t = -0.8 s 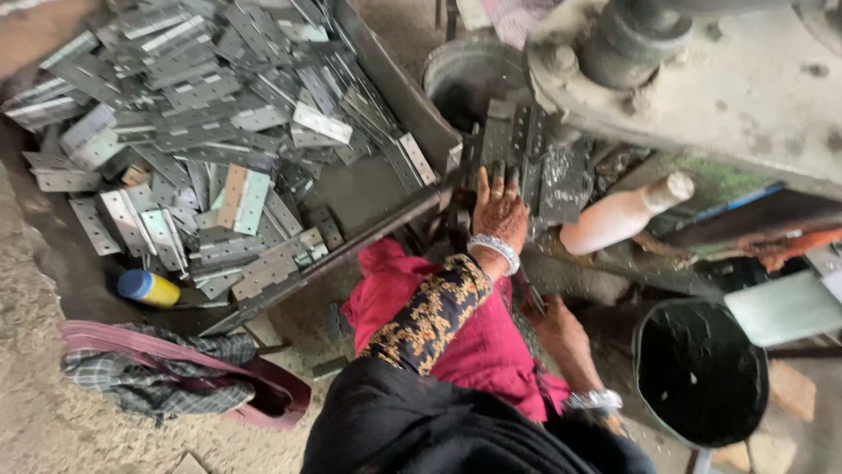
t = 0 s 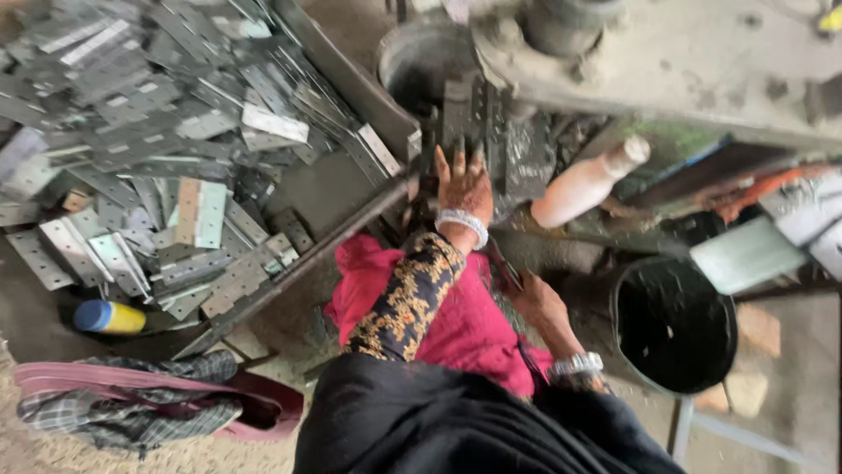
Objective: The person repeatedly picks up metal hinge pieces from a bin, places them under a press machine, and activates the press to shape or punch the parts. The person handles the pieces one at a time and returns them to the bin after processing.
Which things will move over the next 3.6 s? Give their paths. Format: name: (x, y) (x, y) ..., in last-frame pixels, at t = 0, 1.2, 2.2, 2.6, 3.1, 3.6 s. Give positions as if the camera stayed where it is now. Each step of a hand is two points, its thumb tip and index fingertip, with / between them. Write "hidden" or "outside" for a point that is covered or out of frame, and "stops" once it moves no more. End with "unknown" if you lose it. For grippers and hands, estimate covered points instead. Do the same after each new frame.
thin metal lever handle: (509, 275) (507, 278) (499, 253) (520, 278) (518, 269) (519, 270)
left hand: (484, 181)/(481, 163) (487, 155)/(483, 136) (485, 192)/(476, 184) (503, 187)/(490, 174) (500, 175)/(492, 163) (496, 177)/(489, 169)
right hand: (502, 280)/(522, 276) (496, 288)/(514, 283) (495, 272)/(514, 246) (509, 285)/(527, 282) (514, 271)/(524, 270) (499, 282)/(517, 285)

